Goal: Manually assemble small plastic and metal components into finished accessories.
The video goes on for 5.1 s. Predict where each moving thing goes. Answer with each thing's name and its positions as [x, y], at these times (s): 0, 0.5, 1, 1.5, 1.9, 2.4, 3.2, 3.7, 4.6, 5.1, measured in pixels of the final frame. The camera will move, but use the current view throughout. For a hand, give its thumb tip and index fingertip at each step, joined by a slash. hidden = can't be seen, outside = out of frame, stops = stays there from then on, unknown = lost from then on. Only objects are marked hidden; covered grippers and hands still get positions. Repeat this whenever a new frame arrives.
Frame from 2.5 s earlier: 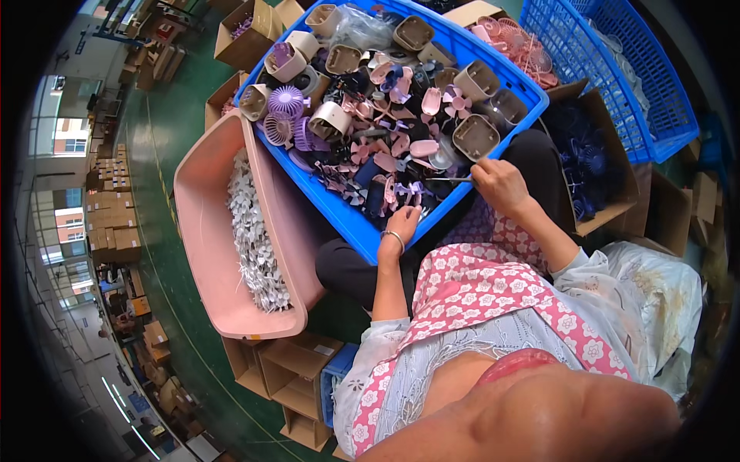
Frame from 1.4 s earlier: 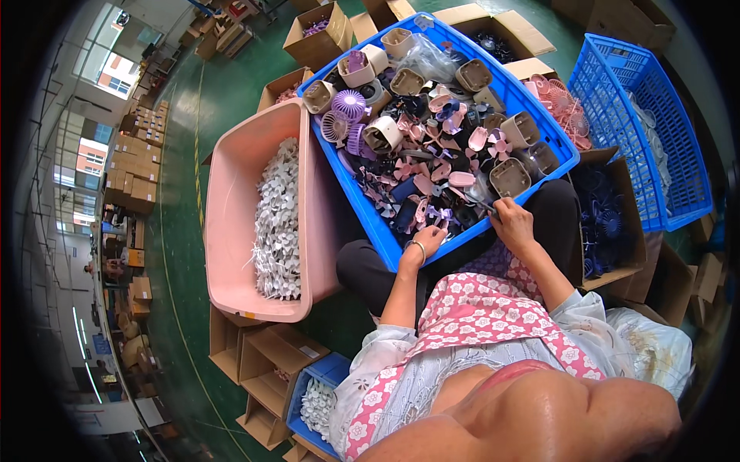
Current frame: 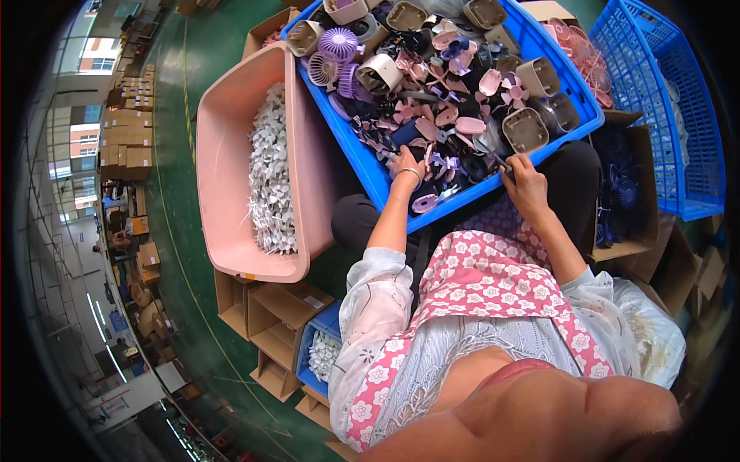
dark-handled screwdriver: [502, 163] [496, 156] [463, 146] [433, 137] [495, 144] [475, 125] [442, 121] [432, 186] [459, 135] [474, 114]
dark slate plastic casing: [406, 134] [388, 131] [361, 90] [359, 88] [367, 105] stops
glossy blue plastic casing: hidden hidden hidden [427, 139] [467, 137] [442, 145] [353, 126] [334, 132] [363, 126] [379, 131]
black plastic casing: hidden hidden hidden hidden hidden hidden hidden hidden [440, 135] [444, 102]
left hand: [424, 166]/[403, 150] [385, 130]/[389, 129] [361, 86]/[370, 81] [363, 83]/[368, 82] [414, 107]/[413, 105] [454, 129]/[462, 131] [320, 121]/[353, 108] [296, 116]/[339, 99] [343, 110]/[371, 105] [381, 122]/[387, 106]
right hand: [503, 170]/[510, 164] [496, 164]/[500, 155] [421, 134]/[407, 128] [437, 141]/[432, 130] [473, 122]/[478, 129] [460, 132]/[458, 132] [431, 141]/[430, 142] [440, 199]/[432, 190] [451, 148]/[459, 144] [464, 110]/[455, 105]

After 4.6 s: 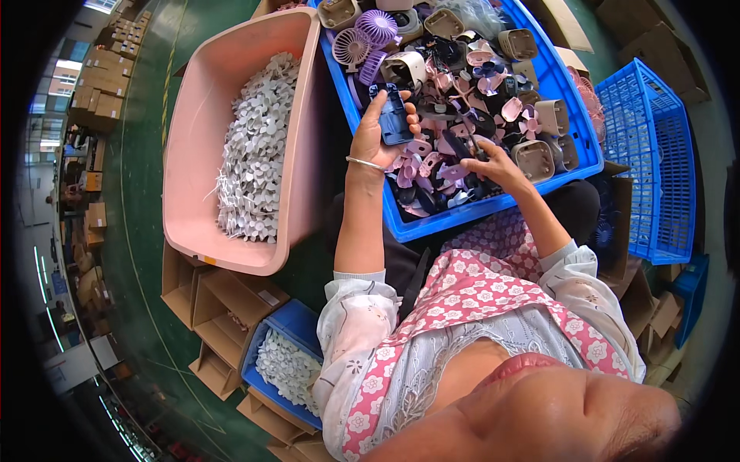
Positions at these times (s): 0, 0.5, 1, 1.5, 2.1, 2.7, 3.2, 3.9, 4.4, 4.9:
dark-handled screwdriver: [476, 150] [507, 134] [487, 139] [474, 155] [500, 162] [489, 150] [490, 155] [570, 173] [616, 273] [631, 348]
glossy blue plastic casing: [393, 115] [410, 125] [432, 121] [430, 123] [442, 140] [455, 156] [454, 149] [558, 163] [580, 219] [635, 331]
black plastic casing: [458, 146] [482, 115] [465, 114] [456, 120] [486, 129] [459, 138] [458, 146] [456, 157] [416, 160] [425, 148]
left hand: [379, 92]/[407, 96] [417, 117]/[424, 103] [455, 126]/[447, 117] [450, 127]/[448, 123] [454, 143]/[445, 144] [449, 123]/[472, 126] [437, 126]/[458, 133] [460, 165]/[455, 123] [429, 155]/[432, 142] [438, 143]/[440, 141]
right hand: [467, 161]/[473, 159] [500, 128]/[490, 122] [481, 124]/[477, 126] [470, 131]/[452, 134] [501, 138]/[495, 139] [474, 155]/[474, 145] [480, 154]/[471, 155] [559, 178]/[554, 170] [586, 231]/[581, 218] [633, 341]/[639, 335]

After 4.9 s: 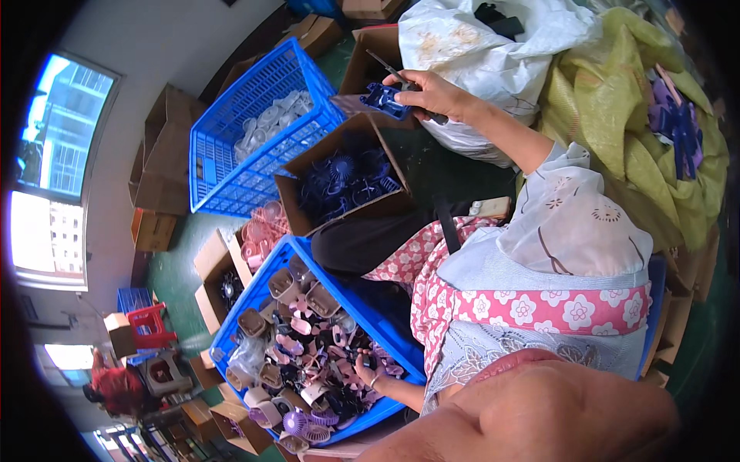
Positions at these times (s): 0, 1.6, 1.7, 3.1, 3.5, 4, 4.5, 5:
dark-handled screwdriver: [407, 85] [331, 370] [336, 373] [225, 305] [291, 330] [289, 311] [296, 312] [298, 318]
black plastic casing: [368, 362] [349, 381] [352, 390] hidden hidden hidden hidden hidden
left hand: [359, 354]/[357, 351] [346, 402]/[340, 380] [349, 405]/[341, 383] [370, 346]/[371, 341] [396, 336]/[382, 345] [404, 333]/[385, 350] [398, 335]/[383, 346] [406, 329]/[381, 342]
right hand: [397, 97]/[388, 85] [341, 385]/[347, 376] [346, 387]/[352, 378] [229, 322]/[237, 322] [300, 342]/[299, 338] [286, 319]/[291, 320] [298, 322]/[300, 321] [305, 323]/[305, 321]

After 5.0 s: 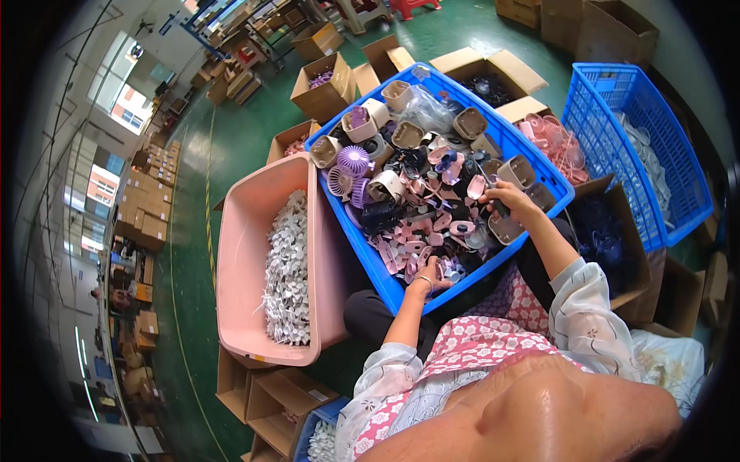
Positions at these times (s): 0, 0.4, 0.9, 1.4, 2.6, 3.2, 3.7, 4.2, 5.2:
dark-handled screwdriver: [491, 187] [490, 196] [484, 200] [475, 200] [476, 185] [499, 166] stops
beige square housing: [506, 225] [506, 225] [506, 225] [506, 225] [506, 225] [506, 225] [506, 225] [498, 234] [402, 130]
left hand: [451, 288]/[437, 258] [447, 283]/[430, 252] [421, 234]/[419, 231] [398, 237]/[397, 237] [471, 255]/[475, 242] [434, 214]/[436, 189] [402, 150]/[395, 140] [491, 257]/[499, 249] [479, 236]/[484, 229]
right hand: [487, 194]/[487, 193] [484, 199]/[484, 201] [478, 205]/[480, 207] [476, 209]/[475, 209] [476, 196]/[474, 195] [491, 176]/[489, 176] [493, 169]/[492, 169] stops

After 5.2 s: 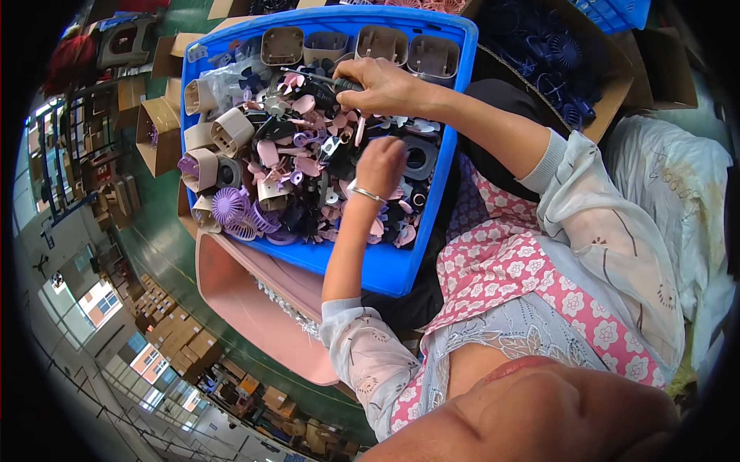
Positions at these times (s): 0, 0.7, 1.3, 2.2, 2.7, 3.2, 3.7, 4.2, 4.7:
dark-handled screwdriver: [339, 83] [344, 81] [336, 88] [334, 93] [319, 188] [330, 178] [344, 154] [345, 164] [356, 181]
black mini fan with round grille: hidden hidden hidden [316, 196] [318, 239] [331, 200] [348, 191] [352, 194] [358, 194]
left hand: [397, 154]/[396, 142] [305, 175]/[293, 149] [371, 168]/[362, 161] [322, 201]/[313, 192] [316, 245]/[312, 232] [323, 197]/[347, 182] [339, 191]/[337, 181] [351, 191]/[349, 184] [368, 195]/[366, 186]
right hand: [343, 99]/[343, 90] [344, 96]/[345, 90] [341, 103]/[340, 94] [346, 106]/[342, 97] [320, 212]/[315, 204] [347, 183]/[329, 181] [346, 173]/[340, 164] [353, 182]/[351, 170] [366, 197]/[363, 182]

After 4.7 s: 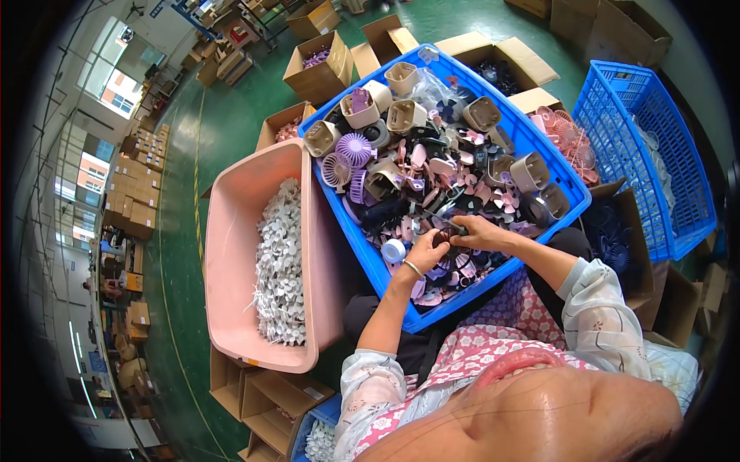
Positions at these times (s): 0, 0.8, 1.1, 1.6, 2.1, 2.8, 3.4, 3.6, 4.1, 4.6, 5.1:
dark-handled screwdriver: [454, 226] [456, 229] [453, 226] [454, 227] [449, 232] [457, 205] [449, 210] [452, 214] [454, 205] [458, 207] [451, 219]
black mini fan with round grille: [444, 236] [447, 237] [445, 234] [448, 234] [444, 239] [432, 211] [433, 227] [434, 230] [433, 229] [441, 224] [434, 232]
left hand: [449, 243]/[450, 238] [452, 242]/[450, 233] [450, 239]/[448, 228] [451, 240]/[447, 230] [446, 243]/[445, 235] [427, 222]/[424, 206] [441, 230]/[439, 227] [443, 233]/[442, 230] [439, 229]/[437, 223] [435, 221]/[429, 215] [444, 237]/[442, 232]
right hand: [452, 241]/[455, 232] [457, 243]/[458, 230] [457, 237]/[457, 225] [457, 238]/[457, 227] [453, 242]/[453, 231] [444, 222]/[441, 215] [448, 229]/[449, 218] [449, 231]/[448, 219] [448, 219]/[450, 213] [451, 223]/[447, 220] [451, 238]/[450, 230]

